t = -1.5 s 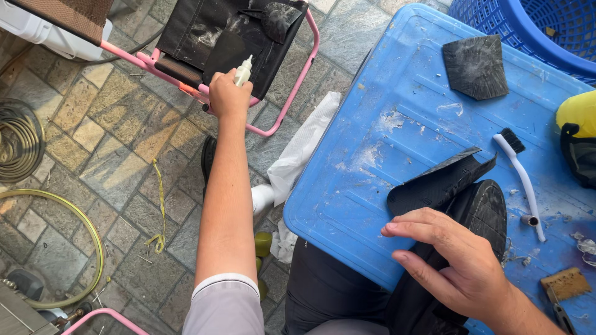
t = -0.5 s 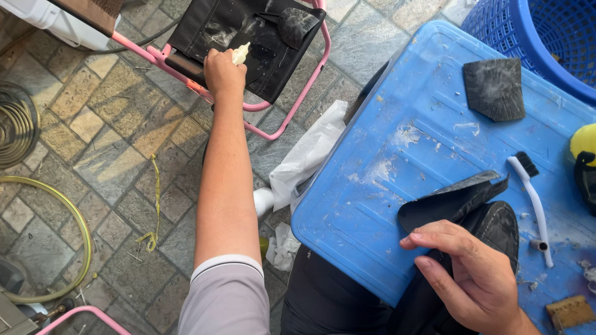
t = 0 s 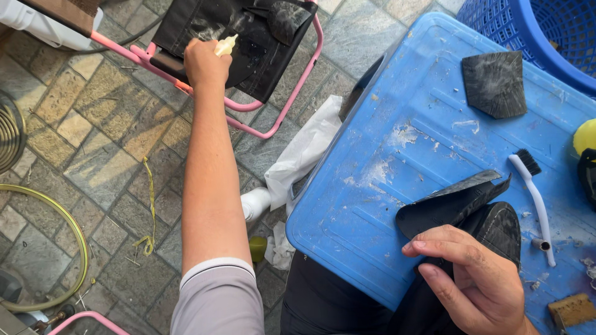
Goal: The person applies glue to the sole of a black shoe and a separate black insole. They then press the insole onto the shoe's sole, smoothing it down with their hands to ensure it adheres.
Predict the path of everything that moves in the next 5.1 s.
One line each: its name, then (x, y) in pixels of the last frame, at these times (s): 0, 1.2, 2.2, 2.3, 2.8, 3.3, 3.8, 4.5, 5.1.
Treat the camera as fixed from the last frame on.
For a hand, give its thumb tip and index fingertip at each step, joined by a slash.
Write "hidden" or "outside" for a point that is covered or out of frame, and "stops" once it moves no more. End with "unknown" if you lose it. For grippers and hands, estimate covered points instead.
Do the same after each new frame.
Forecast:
small white glue bottle: (224, 47) (229, 91) (200, 90) (190, 94) (206, 77) (200, 87) (196, 99) (209, 105) (229, 97)
left hand: (224, 58)/(217, 43) (230, 104)/(222, 85) (203, 85)/(189, 68) (192, 86)/(179, 70) (209, 83)/(200, 73) (202, 96)/(195, 87) (201, 107)/(193, 98) (213, 112)/(207, 104) (230, 104)/(224, 89)
right hand: (423, 269)/(420, 245) (429, 257)/(424, 241) (444, 242)/(433, 228) (446, 243)/(434, 229) (443, 243)/(437, 229) stops

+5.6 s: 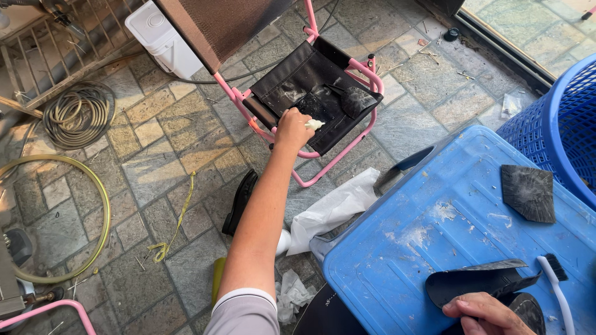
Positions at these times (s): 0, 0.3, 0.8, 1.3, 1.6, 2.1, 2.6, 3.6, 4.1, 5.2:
small white glue bottle: (313, 125) (320, 120) (318, 114) (293, 106) (284, 114) (279, 121) (287, 133) (313, 116) (290, 105) (510, 165)
left hand: (311, 130)/(310, 119) (318, 125)/(317, 114) (316, 119)/(315, 107) (292, 117)/(288, 103) (282, 119)/(279, 111) (277, 127)/(274, 114) (285, 138)/(283, 127) (308, 121)/(308, 110) (288, 115)/(283, 102) (502, 183)/(506, 156)
right hand: (466, 311)/(466, 296) (464, 313)/(465, 297) (466, 319)/(467, 300) (468, 325)/(470, 307) (473, 332)/(472, 311) (472, 330)/(471, 311) (473, 325)/(471, 306) (471, 326)/(471, 308) (467, 325)/(467, 309) (475, 329)/(470, 309)

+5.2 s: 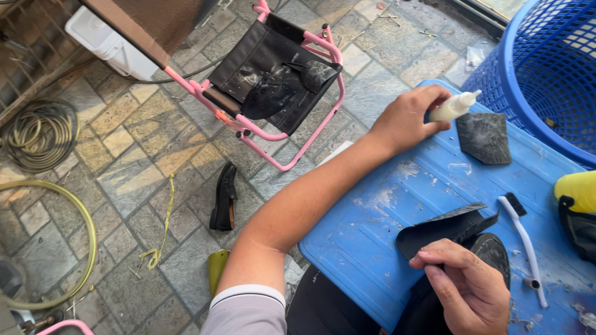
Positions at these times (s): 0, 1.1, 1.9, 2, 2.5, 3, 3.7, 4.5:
small white glue bottle: (453, 107) (466, 107) stops
flat black rubber half sole: (271, 95) (271, 95) (275, 96) (275, 97) (266, 76) (244, 86) (236, 73) (278, 102)
left hand: (451, 127)/(450, 99) (444, 152)/(433, 72) (265, 123)/(261, 118) (259, 117)/(260, 116) (250, 85)/(247, 88) (232, 99)/(228, 100) (221, 91)/(219, 91) (270, 131)/(269, 135)
right hand: (433, 270)/(425, 252) (437, 277)/(430, 261) (438, 273)/(434, 257) stops

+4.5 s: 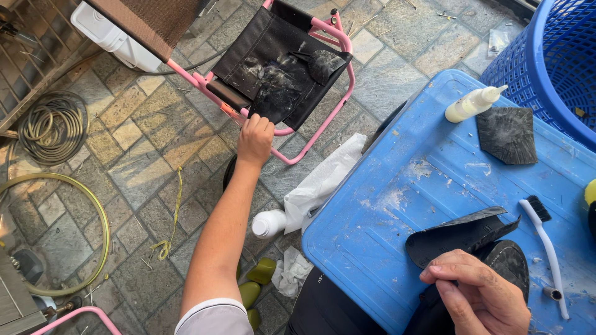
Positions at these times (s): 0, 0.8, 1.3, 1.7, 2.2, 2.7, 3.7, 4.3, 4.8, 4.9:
flat black rubber half sole: (276, 97) (305, 96) stops
curled black rubber half sole: (456, 234) (456, 234) (456, 234) (459, 225) outside outside outside outside outside outside
black leather loafer: (501, 267) (501, 267) (501, 267) (501, 267) (501, 267) (467, 334) outside stops
left hand: (270, 127)/(269, 132) (341, 187)/(337, 184) (327, 277)/(318, 269) (457, 253)/(454, 216) outside outside/(540, 308) outside outside outside outside
right hand: (444, 279)/(439, 266) (439, 303)/(440, 294) outside outside outside outside outside outside outside outside

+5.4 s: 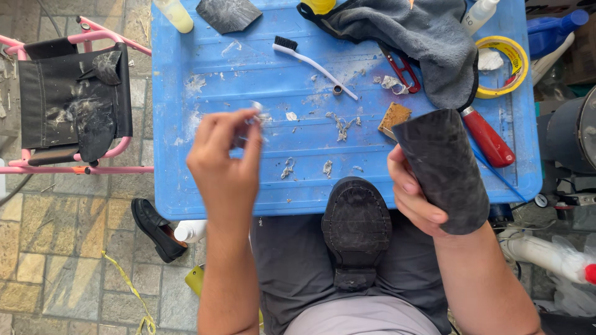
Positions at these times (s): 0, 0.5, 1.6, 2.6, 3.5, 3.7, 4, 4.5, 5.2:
curled black rubber half sole: (443, 171) (372, 227) (455, 234) (371, 234) (363, 220) (362, 214) (358, 211) (357, 213) (361, 215)
black leather loafer: (356, 233) (356, 233) (357, 240) (353, 277) stops
stringy white glue scraps: (255, 119) (261, 107) stops
left hand: (260, 129)/(251, 114) (400, 300)/(338, 207) (359, 269)/(317, 218) (357, 293)/(340, 238) (341, 258)/(339, 214) (342, 257)/(338, 211) (342, 258)/(331, 207) (337, 259)/(326, 209) (338, 270)/(348, 252)
right hand: (434, 151)/(396, 152) (386, 219)/(405, 204) (459, 235)/(433, 219) (368, 246)/(389, 228) (390, 229)/(408, 233) (380, 235)/(389, 218) (375, 261)/(383, 210) (375, 263)/(386, 213) (373, 271)/(382, 222)

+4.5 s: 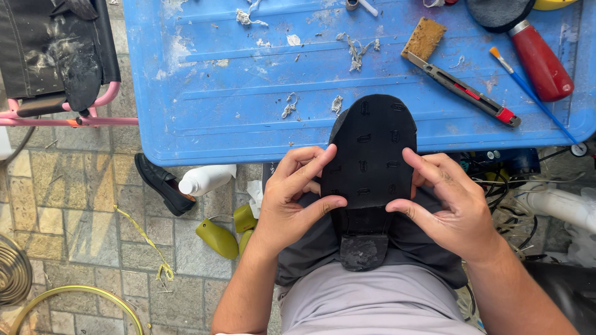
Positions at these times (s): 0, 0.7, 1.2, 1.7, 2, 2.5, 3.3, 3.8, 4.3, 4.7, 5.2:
curled black rubber half sole: (371, 152) (376, 154) (371, 151) (368, 147) (369, 147) (368, 146) (368, 160) (368, 157) (352, 166) (344, 154) (343, 161)
black leather loafer: (363, 219) (363, 219) (363, 219) (363, 219) (363, 219) (363, 219) (363, 219) (363, 219) (371, 216) (370, 203) (367, 205)
left hand: (346, 205)/(334, 147) (347, 216)/(359, 196) (356, 204)/(337, 194) (353, 188)/(338, 182) (350, 183)/(335, 180) (349, 182)/(334, 180) (365, 210)/(335, 146) (359, 210)/(388, 162) (343, 200)/(364, 175) (345, 191)/(354, 172) (339, 192)/(340, 179)
right hand: (390, 208)/(406, 151) (388, 217)/(401, 162) (387, 212)/(389, 176) (395, 205)/(395, 186) (398, 194)/(407, 184) (400, 183)/(409, 176) (379, 207)/(417, 148) (378, 202)/(386, 190) (376, 196)/(378, 160) (370, 199)/(374, 164) (367, 197)/(371, 167)

